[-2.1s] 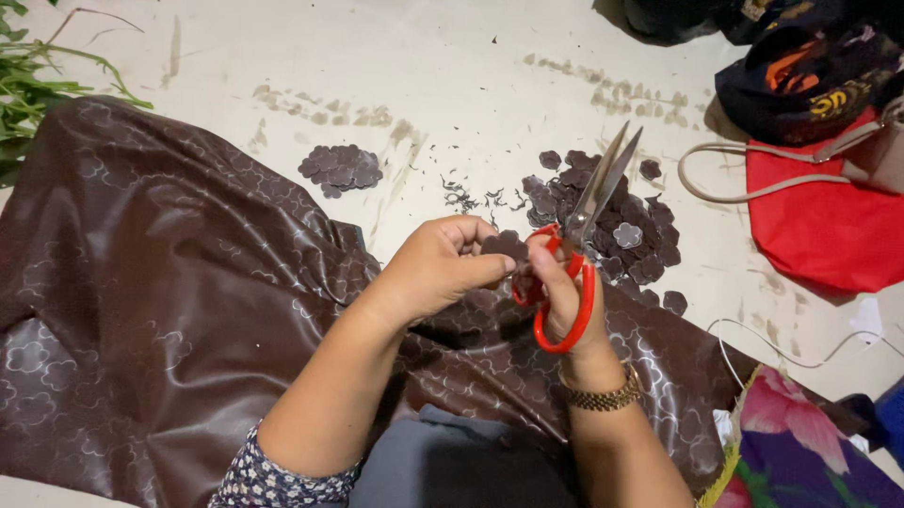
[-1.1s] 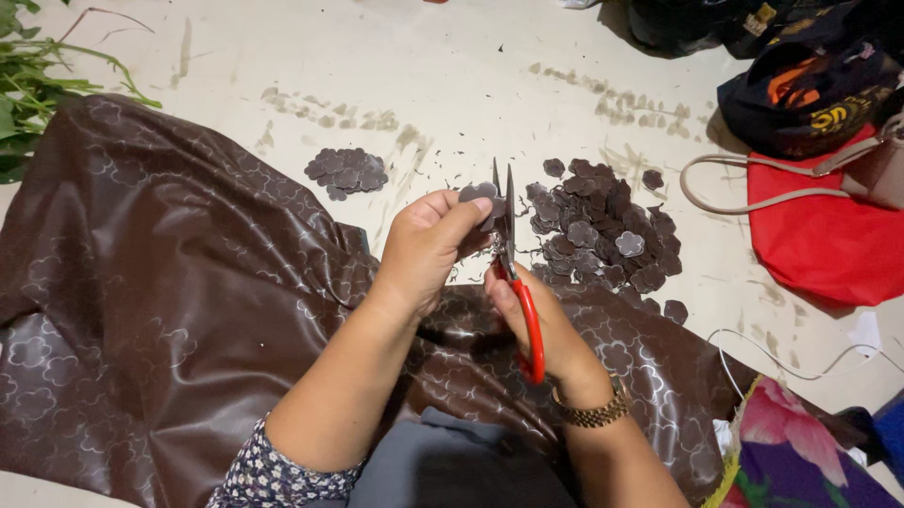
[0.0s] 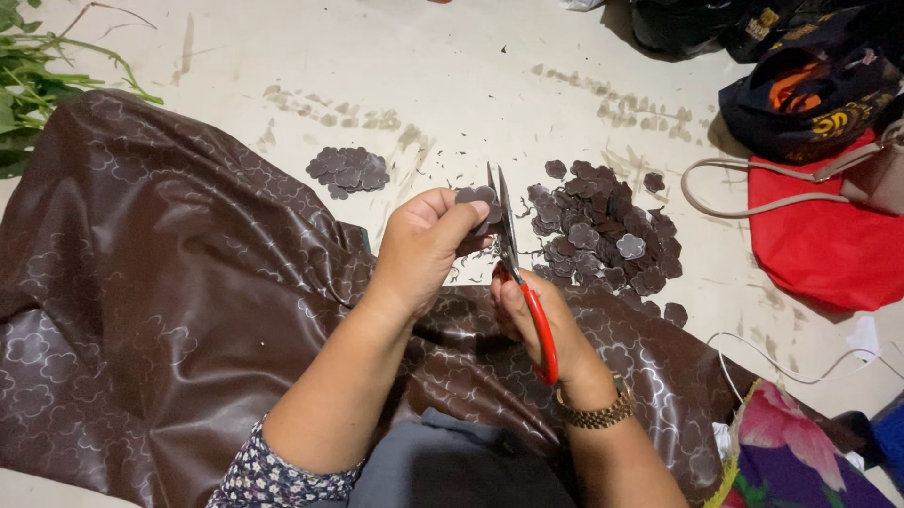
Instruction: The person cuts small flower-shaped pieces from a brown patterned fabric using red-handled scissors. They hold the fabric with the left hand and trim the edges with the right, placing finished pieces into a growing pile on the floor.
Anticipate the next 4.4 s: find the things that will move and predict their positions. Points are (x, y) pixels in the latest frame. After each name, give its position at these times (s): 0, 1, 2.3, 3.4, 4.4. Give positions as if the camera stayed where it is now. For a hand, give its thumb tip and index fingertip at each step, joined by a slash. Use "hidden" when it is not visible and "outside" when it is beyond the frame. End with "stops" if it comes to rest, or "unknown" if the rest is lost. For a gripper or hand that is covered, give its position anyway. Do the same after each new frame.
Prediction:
left hand: (476, 206)/(481, 212) (483, 217)/(486, 215) (486, 218)/(478, 201) (478, 224)/(465, 192) (484, 229)/(469, 197)
right hand: (508, 282)/(497, 309) (484, 288)/(487, 288) (504, 284)/(495, 304) (496, 296)/(491, 304) (496, 299)/(486, 304)

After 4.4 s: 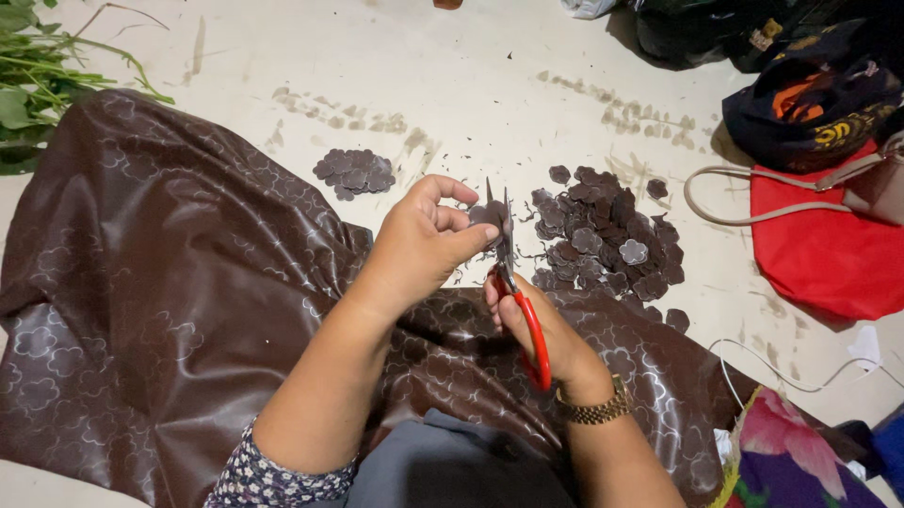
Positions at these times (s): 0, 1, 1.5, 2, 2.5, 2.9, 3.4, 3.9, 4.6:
small brown fabric flower: (487, 220) (488, 223) (492, 228) (492, 225) (501, 232) (503, 231) (505, 234) (498, 230) (493, 234)
left hand: (489, 232)/(474, 200) (490, 233)/(484, 228) (496, 235)/(493, 237) (495, 228)/(495, 227) (505, 236)/(505, 242) (501, 230)/(502, 237) (507, 236)/(505, 241) (502, 232)/(501, 233) (496, 223)/(497, 224)
right hand: (500, 300)/(489, 306) (515, 303)/(491, 307) (513, 307)/(484, 303) (514, 301)/(489, 299) (522, 302)/(485, 284) (525, 304)/(484, 276) (522, 290)/(492, 284) (518, 281)/(505, 304) (513, 286)/(500, 306)

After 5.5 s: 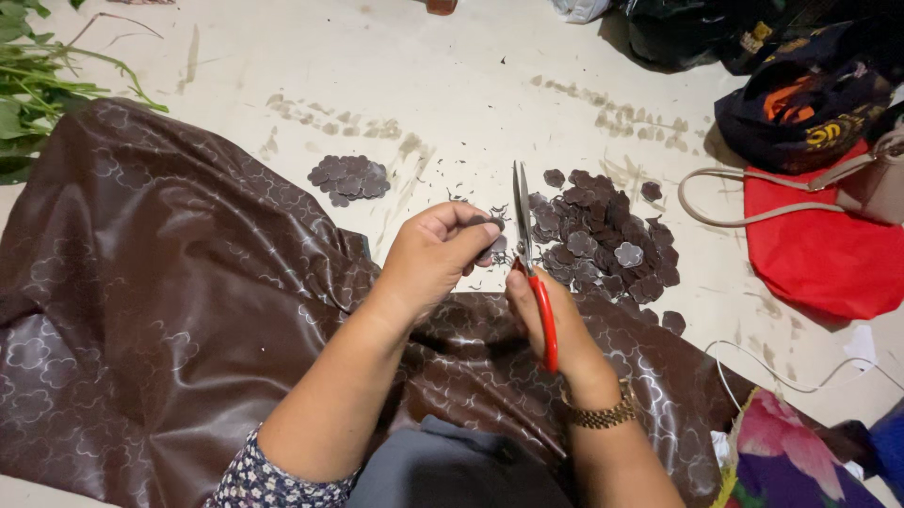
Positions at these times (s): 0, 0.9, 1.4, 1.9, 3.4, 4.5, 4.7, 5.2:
red-handled scissors: (528, 265) (529, 264) (541, 266) (545, 255) (655, 239) (651, 210) (660, 214) (712, 218)
small brown fabric flower: (487, 237) (478, 228) (393, 185) (318, 148) stops
larger brown fabric flower: hidden hidden hidden hidden hidden (585, 195) (596, 194) (639, 185)
brown patterned fabric sheet: (247, 319) (247, 319) (247, 319) (271, 314) (240, 326) (237, 318) stops
left hand: (491, 228)/(493, 228) (483, 239)/(484, 231) (384, 186)/(358, 178) (198, 242)/(153, 214) (333, 273)/(326, 273) (555, 217)/(560, 183) (583, 197)/(598, 172) (566, 222)/(549, 177)
right hand: (509, 277)/(511, 297) (495, 286)/(510, 296) (513, 282)/(525, 296) (519, 267)/(529, 277) (623, 251)/(644, 252) (595, 203)/(616, 207) (604, 206)/(629, 212) (654, 201)/(673, 212)

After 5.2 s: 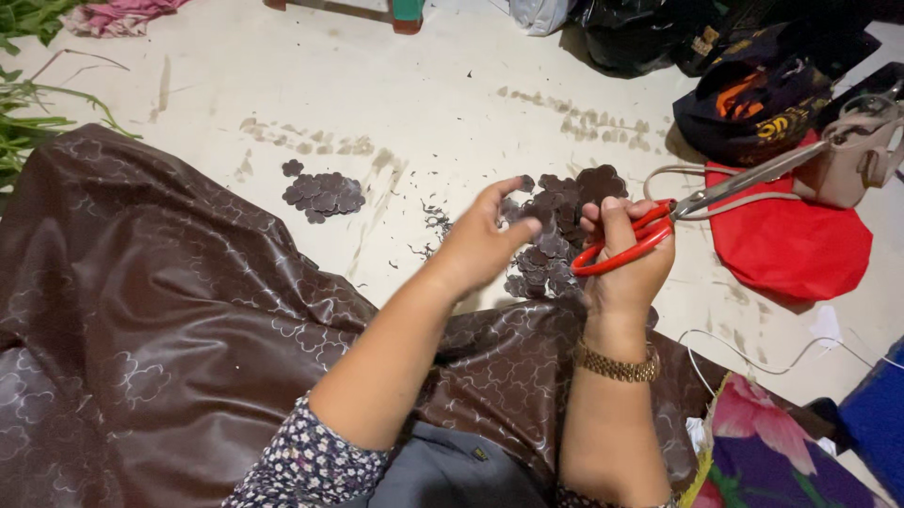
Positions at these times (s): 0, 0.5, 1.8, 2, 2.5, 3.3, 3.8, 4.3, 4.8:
red-handled scissors: (670, 212) (626, 216) (638, 226) (629, 222) (567, 229) (501, 251) (491, 230) (498, 242) (499, 241)
larger brown fabric flower: (600, 185) (533, 214) (514, 217) (515, 224) (488, 188) (467, 172) (441, 163) (462, 177) (470, 174)
left hand: (535, 224)/(517, 183) (510, 218)/(518, 204) (498, 211)/(509, 213) (493, 203)/(513, 216) (477, 198)/(482, 192) (468, 185)/(457, 173) (443, 177)/(431, 159) (466, 189)/(452, 165) (473, 190)/(452, 165)
right hand: (615, 199)/(634, 208) (573, 210)/(563, 218) (568, 223)/(578, 229) (553, 229)/(576, 233) (504, 250)/(525, 241) (457, 293)/(473, 274) (484, 276)/(493, 245) (500, 271)/(480, 261) (498, 269)/(475, 267)

